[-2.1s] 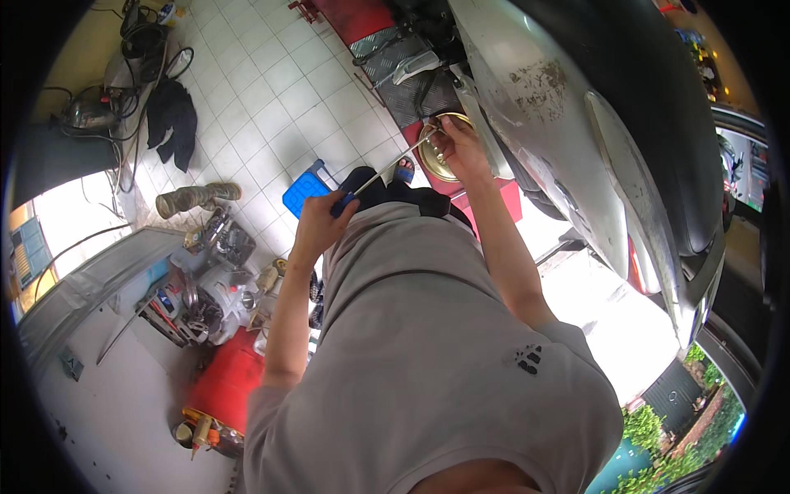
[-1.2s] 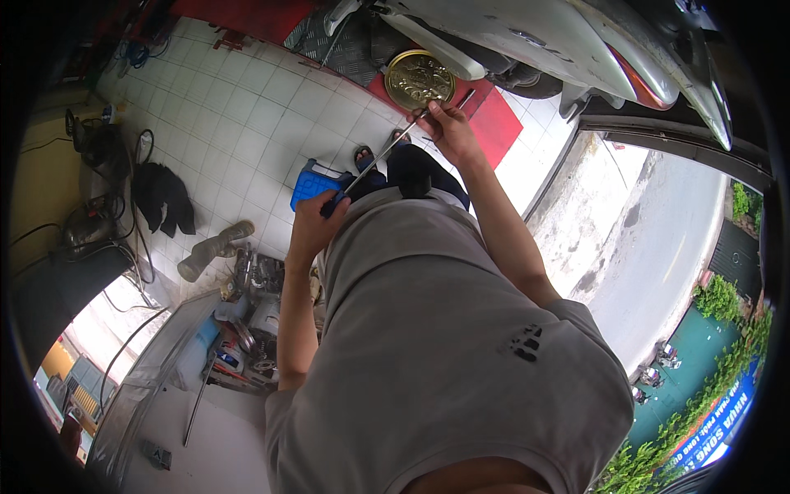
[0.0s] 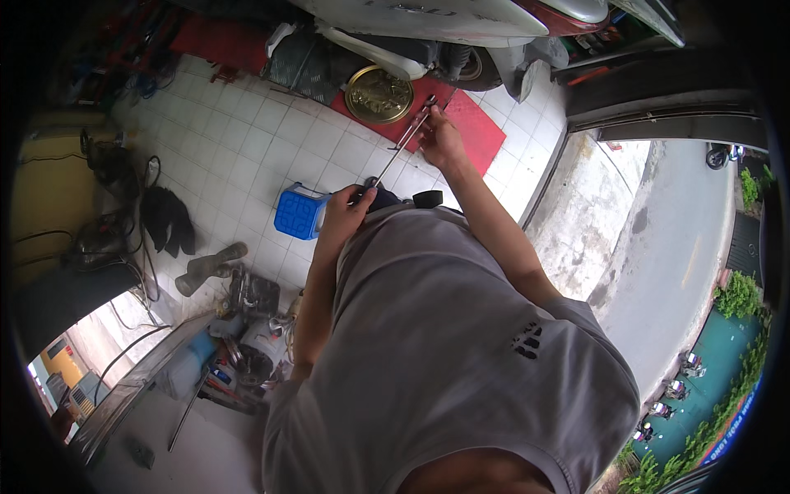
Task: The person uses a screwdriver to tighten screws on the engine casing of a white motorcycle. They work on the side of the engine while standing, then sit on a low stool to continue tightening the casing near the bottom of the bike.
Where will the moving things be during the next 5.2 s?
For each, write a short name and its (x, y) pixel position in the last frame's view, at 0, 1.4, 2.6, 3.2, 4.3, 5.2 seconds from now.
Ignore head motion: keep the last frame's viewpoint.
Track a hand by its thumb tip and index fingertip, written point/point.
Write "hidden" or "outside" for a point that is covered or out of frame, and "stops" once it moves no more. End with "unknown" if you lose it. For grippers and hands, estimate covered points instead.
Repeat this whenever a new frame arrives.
blue-handled long screwdriver: (390, 162) (383, 133) (386, 120) (391, 124) (399, 120) (394, 117)
left hand: (371, 191)/(368, 199) (366, 168)/(364, 163) (369, 154)/(362, 144) (376, 153)/(374, 154) (391, 158)/(381, 156) (382, 157)/(373, 152)
right hand: (438, 109)/(428, 109) (417, 73)/(413, 75) (401, 90)/(401, 92) (399, 97)/(398, 103) (383, 137)/(386, 139) (376, 131)/(381, 136)

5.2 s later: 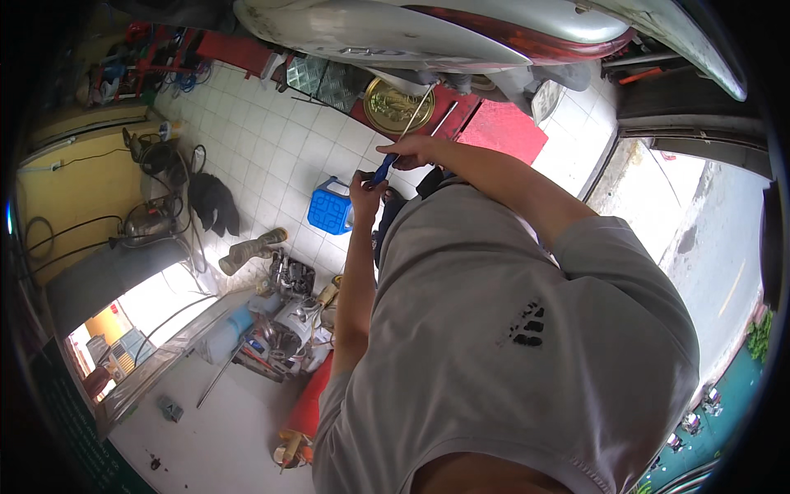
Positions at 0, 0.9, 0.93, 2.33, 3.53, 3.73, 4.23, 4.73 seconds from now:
left hand: (385, 180)/(377, 174) (378, 173)/(374, 173) (377, 172)/(372, 173) (389, 172)/(384, 176) (389, 165)/(397, 173) (400, 174)/(392, 173) (376, 145)/(391, 168) (395, 151)/(396, 171)
right hand: (381, 152)/(388, 156) (377, 149)/(380, 151) (377, 149)/(381, 151) (393, 154)/(393, 152) (406, 142)/(406, 143) (402, 145)/(405, 146) (396, 138)/(397, 141) (396, 143)/(401, 147)

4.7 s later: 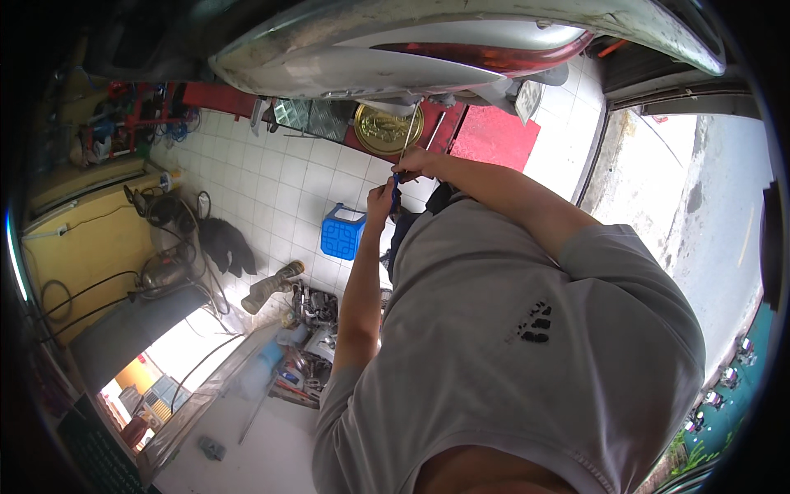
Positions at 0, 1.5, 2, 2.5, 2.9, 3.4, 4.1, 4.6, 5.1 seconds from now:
blue-handled long screwdriver: (402, 156) (394, 154) (397, 152) (401, 153) (394, 154) (398, 151) (388, 157) (391, 159) (391, 184)
left hand: (391, 177)/(396, 195) (374, 197)/(376, 212) (368, 197)/(386, 203) (393, 205)/(380, 204) (367, 197)/(381, 205) (374, 196)/(387, 201) (378, 200)/(364, 198) (374, 198)/(384, 201) (391, 202)/(386, 201)
right hand: (390, 168)/(396, 172) (381, 167)/(385, 170) (379, 171)/(390, 175) (380, 172)/(390, 175) (377, 169)/(381, 172) (381, 172)/(385, 174) (375, 176)/(377, 178) (378, 178)/(383, 177) (382, 176)/(388, 178)

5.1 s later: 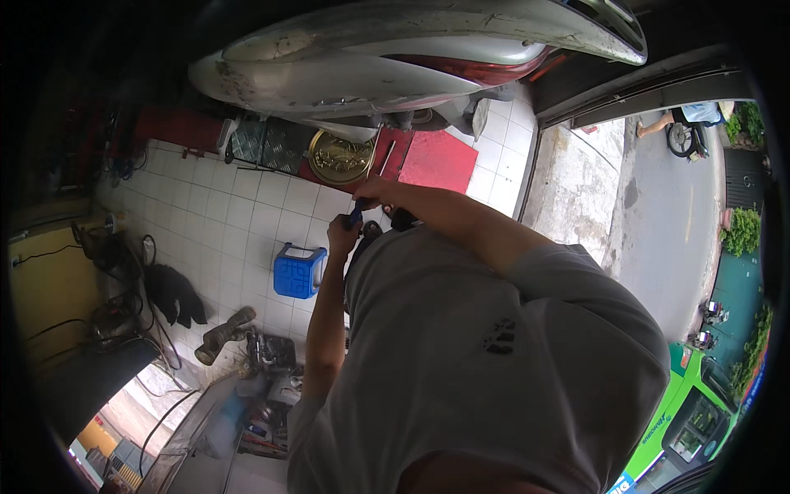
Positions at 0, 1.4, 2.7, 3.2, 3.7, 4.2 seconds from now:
blue-handled long screwdriver: (359, 205) (356, 181) (360, 191) (413, 294) (386, 312) (341, 276)
left hand: (360, 222)/(354, 222) (352, 206)/(342, 203) (246, 261)/(251, 264) (230, 283)/(234, 287) (240, 236)/(240, 238) (332, 178)/(334, 176)
right hand: (350, 197)/(355, 198) (352, 180)/(349, 183) (359, 204)/(360, 203) (402, 292)/(400, 293) (372, 313)/(373, 312) (328, 284)/(334, 274)

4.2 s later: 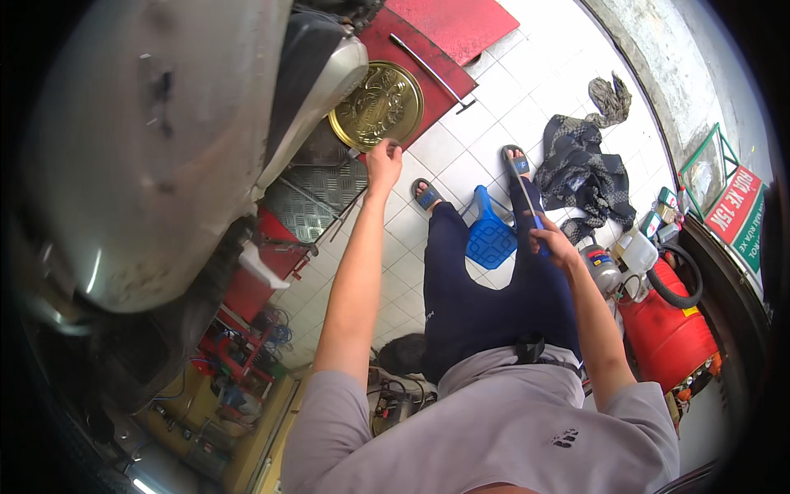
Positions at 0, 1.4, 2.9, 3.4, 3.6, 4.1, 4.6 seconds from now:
blue-handled long screwdriver: (532, 210) (468, 245) (372, 185) (355, 177) (348, 181) (339, 187) (340, 224)
small dark screw: hidden (412, 257) (265, 148) (255, 142) hidden hidden hidden
left hand: (399, 149)/(397, 144) (417, 259)/(414, 253) (258, 156)/(262, 149) (250, 146)/(260, 142) (248, 146)/(257, 143) (256, 159)/(264, 151) (320, 214)/(323, 199)
right hand: (532, 232)/(525, 215) (500, 241)/(484, 227) (399, 213)/(392, 220) (380, 209)/(374, 217) (375, 216)/(370, 222) (366, 219)/(360, 229) (373, 235)/(360, 251)

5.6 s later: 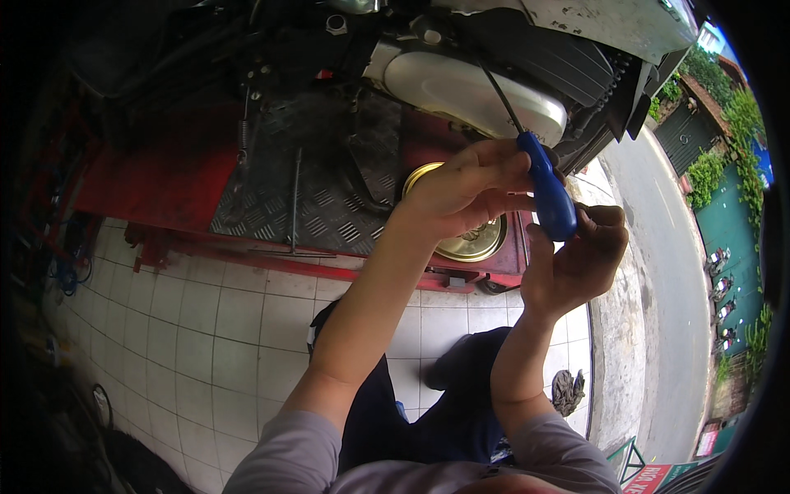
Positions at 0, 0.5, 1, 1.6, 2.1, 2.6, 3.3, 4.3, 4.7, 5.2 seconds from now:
blue-handled long screwdriver: (530, 146) (525, 146) (520, 147) (523, 137) (516, 141) (525, 149) (522, 143) (514, 129) (500, 139) (512, 136)
left hand: (518, 149)/(545, 156) (518, 150)/(546, 156) (507, 147)/(532, 147) (505, 148)/(540, 143) (500, 135)/(532, 136) (510, 144)/(536, 147) (508, 139)/(532, 141) (493, 139)/(525, 135) (482, 133)/(524, 119) (494, 141)/(525, 131)
right hand: (515, 219)/(573, 206) (521, 227)/(589, 196) (506, 222)/(569, 191) (512, 208)/(551, 202) (501, 216)/(557, 196) (507, 222)/(560, 194) (519, 217)/(544, 201) (524, 216)/(565, 188) (509, 211)/(527, 197) (497, 218)/(547, 182)

